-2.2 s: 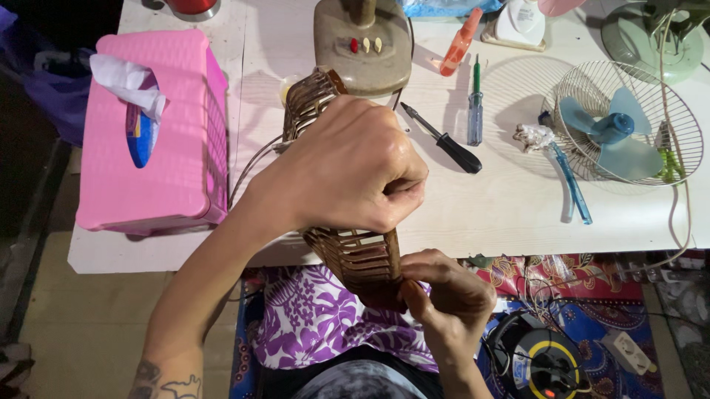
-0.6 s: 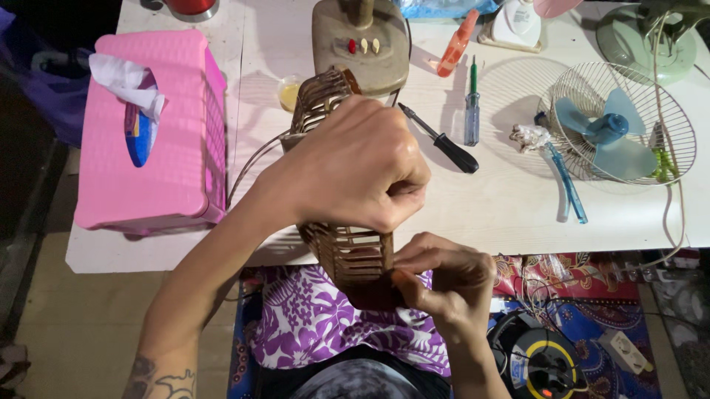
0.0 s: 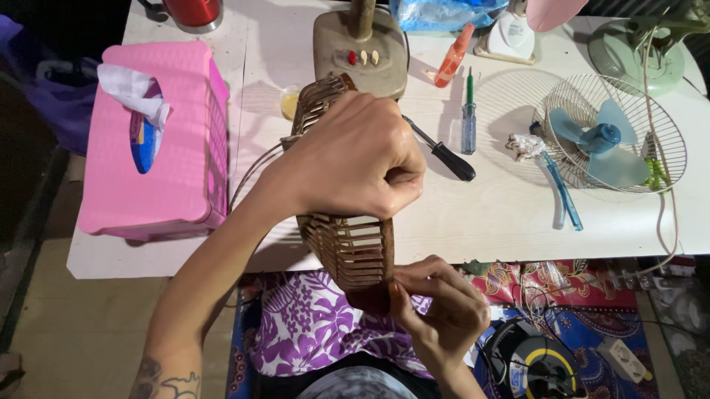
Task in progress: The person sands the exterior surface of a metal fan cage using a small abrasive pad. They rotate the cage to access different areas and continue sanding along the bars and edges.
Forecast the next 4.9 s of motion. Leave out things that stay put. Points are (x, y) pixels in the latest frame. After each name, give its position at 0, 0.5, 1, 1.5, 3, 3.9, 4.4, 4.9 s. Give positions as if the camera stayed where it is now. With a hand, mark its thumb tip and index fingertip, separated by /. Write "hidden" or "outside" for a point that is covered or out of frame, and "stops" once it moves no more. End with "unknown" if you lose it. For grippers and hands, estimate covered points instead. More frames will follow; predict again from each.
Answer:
brown fan cage: (336, 188) (341, 186) (337, 188) (337, 188) (349, 189) (359, 210) (348, 211) (346, 211)
maroon sandpaper piece: (375, 298) (383, 285) (388, 279) (391, 282) (411, 287) (418, 307) (412, 302) (405, 301)
left hand: (394, 178)/(361, 181) (410, 174)/(382, 180) (410, 180)/(385, 186) (407, 182)/(388, 190) (415, 190)/(396, 197) (327, 112)/(324, 128) (318, 118)/(296, 130) (320, 117)/(299, 134)
right hand: (393, 282)/(395, 275) (404, 266)/(407, 260) (412, 252)/(411, 243) (407, 257)/(408, 257) (429, 267)/(432, 265) (435, 295)/(439, 289) (426, 285)/(428, 285) (423, 284)/(427, 282)

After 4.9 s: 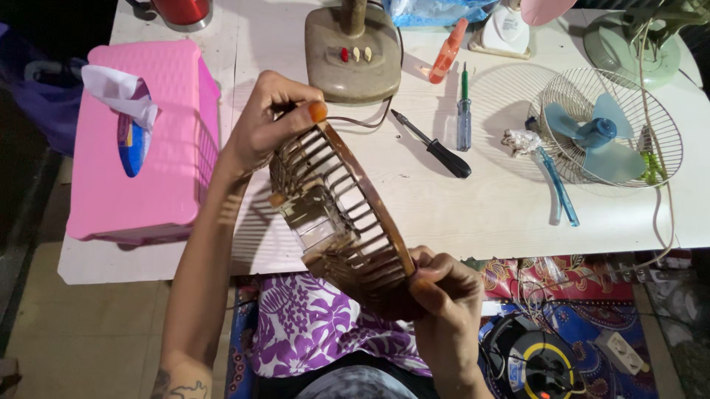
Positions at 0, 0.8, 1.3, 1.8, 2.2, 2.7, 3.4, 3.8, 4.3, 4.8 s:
brown fan cage: (341, 212) (338, 229) (340, 216) (336, 232) (331, 207) (329, 206) (330, 209) (327, 198) (334, 222) (335, 224)
maroon sandpaper piece: (402, 301) (394, 317) (395, 312) (389, 318) (385, 303) (382, 300) (383, 299) (383, 294) (387, 304) (389, 309)
left hand: (312, 116)/(291, 134) (339, 135)/(298, 143) (349, 119)/(326, 148) (354, 137)/(349, 146) (336, 94)/(305, 127) (327, 93)/(304, 124) (331, 93)/(308, 125) (320, 79)/(290, 117) (346, 118)/(318, 143) (351, 135)/(327, 152)
right hand: (419, 284)/(424, 281) (410, 297)/(416, 298) (410, 293)/(412, 295) (413, 295)/(407, 293) (406, 296)/(406, 292) (398, 290)/(399, 287) (395, 293)/(399, 291) (396, 291)/(397, 289) (401, 287)/(402, 289) (403, 290)/(405, 296)

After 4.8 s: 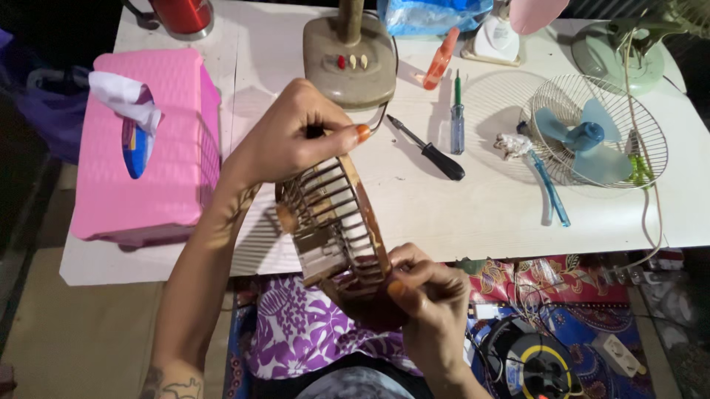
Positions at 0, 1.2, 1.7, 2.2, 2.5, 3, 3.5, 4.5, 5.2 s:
brown fan cage: (332, 228) (330, 223) (328, 213) (327, 210) (322, 205) (323, 210) (318, 202) (326, 213) (324, 211)
maroon sandpaper piece: (384, 310) (381, 310) (381, 305) (376, 304) (375, 304) (375, 301) (368, 301) (376, 306) (374, 305)
left hand: (346, 144)/(324, 161) (345, 136)/(339, 145) (329, 109)/(315, 137) (329, 100)/(307, 131) (323, 95)/(311, 126) (320, 104)/(296, 132) (317, 91)/(291, 120) (330, 107)/(307, 134) (329, 105)/(318, 135)
right hand: (397, 292)/(400, 298) (399, 287)/(400, 287) (399, 295)/(399, 295) (388, 294)/(391, 290) (387, 298)/(389, 296) (388, 289)/(388, 289) (383, 295)/(382, 294) (389, 293)/(389, 291) (389, 295)/(389, 295)

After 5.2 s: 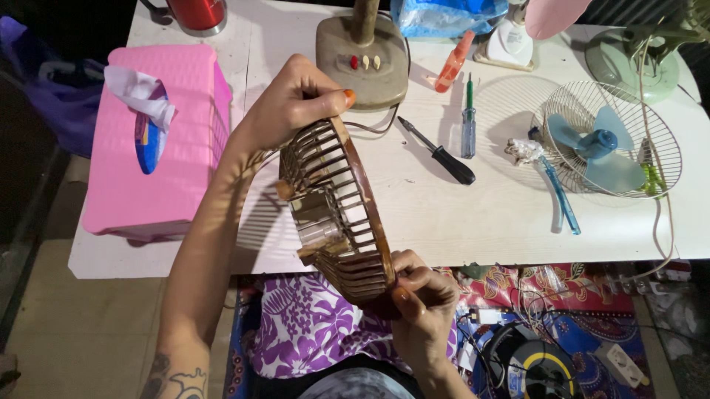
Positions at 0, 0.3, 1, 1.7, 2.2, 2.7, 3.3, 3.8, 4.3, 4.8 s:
brown fan cage: (336, 208) (338, 211) (341, 232) (346, 234) (341, 235) (344, 225) (345, 223) (366, 217) (368, 227) (367, 208)
maroon sandpaper piece: (383, 305) (383, 309) (387, 318) (388, 323) (386, 317) (387, 315) (389, 315) (413, 310) (425, 293) (419, 293)
left hand: (346, 102)/(333, 131) (348, 107)/(333, 135) (361, 149)/(335, 162) (368, 151)/(344, 163) (358, 146)/(342, 160) (360, 133)/(336, 144) (362, 130)/(332, 145) (379, 123)/(338, 129) (391, 138)/(363, 155) (366, 105)/(333, 131)
right hand: (398, 295)/(398, 295) (395, 300)/(397, 300) (401, 307)/(408, 305) (405, 315)/(414, 317) (402, 298)/(408, 298) (403, 307)/(406, 307) (406, 306)/(408, 310) (433, 293)/(437, 293) (444, 274)/(454, 269) (439, 277)/(445, 269)

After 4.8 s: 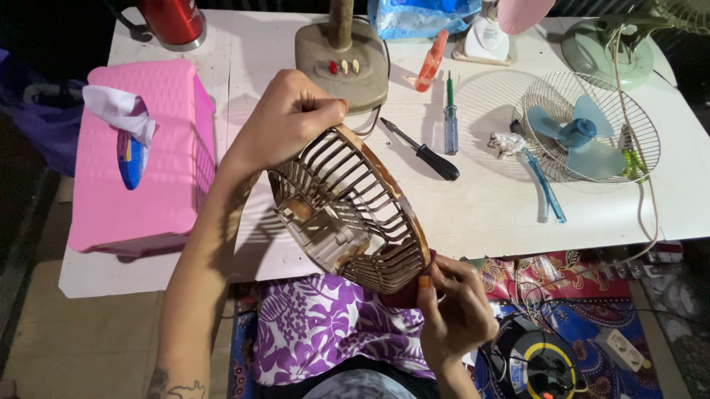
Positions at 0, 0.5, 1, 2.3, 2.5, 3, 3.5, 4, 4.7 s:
brown fan cage: (349, 211) (340, 222) (334, 222) (327, 220) (327, 220) (328, 221) stops
maroon sandpaper piece: (407, 292) (406, 311) (395, 317) (371, 314) (370, 317) stops
left hand: (340, 109)/(311, 137) (323, 119)/(296, 144) (316, 117)/(290, 144) (344, 133)/(314, 144) (342, 124)/(314, 141) (347, 117)/(311, 134) (347, 121)/(312, 137) (344, 121)/(310, 139) (348, 134)/(315, 139)
right hand: (425, 275)/(431, 267) (421, 303)/(420, 289) (411, 304)/(411, 293) (393, 303)/(395, 300) (390, 312)/(393, 312) (387, 312)/(389, 310) (387, 312)/(395, 310) (390, 315)/(396, 311) (389, 308)/(397, 309)

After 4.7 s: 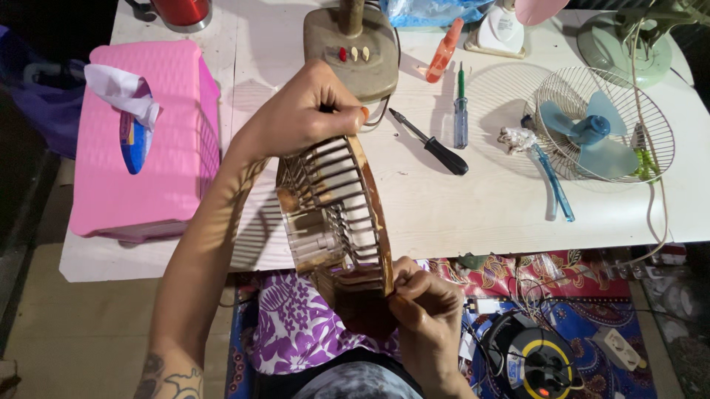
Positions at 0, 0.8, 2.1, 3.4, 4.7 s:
left hand: (358, 124)/(323, 128) (358, 142)/(328, 141) (352, 137)/(328, 140) (349, 136)/(327, 145) (343, 124)/(313, 135)
right hand: (394, 302)/(402, 304) (394, 300)/(401, 306) (395, 287)/(397, 289) (395, 292)/(399, 296) (409, 304)/(411, 312)

